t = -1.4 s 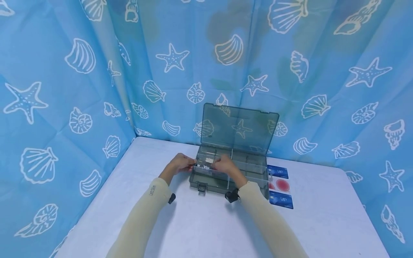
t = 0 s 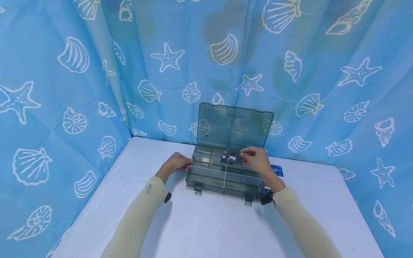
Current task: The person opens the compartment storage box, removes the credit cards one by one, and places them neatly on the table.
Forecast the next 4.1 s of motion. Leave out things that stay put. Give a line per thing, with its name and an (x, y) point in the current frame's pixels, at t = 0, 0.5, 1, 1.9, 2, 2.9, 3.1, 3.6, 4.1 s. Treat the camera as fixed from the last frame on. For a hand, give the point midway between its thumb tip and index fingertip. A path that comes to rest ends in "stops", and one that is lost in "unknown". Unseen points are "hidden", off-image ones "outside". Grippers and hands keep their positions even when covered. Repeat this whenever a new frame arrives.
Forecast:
black VIP card: (232, 158) (274, 177) (288, 204) (275, 215) (276, 215) stops
right hand: (243, 152) (284, 169) (297, 194) (285, 206) (286, 206) (288, 207) (289, 207) (292, 205) (278, 212)

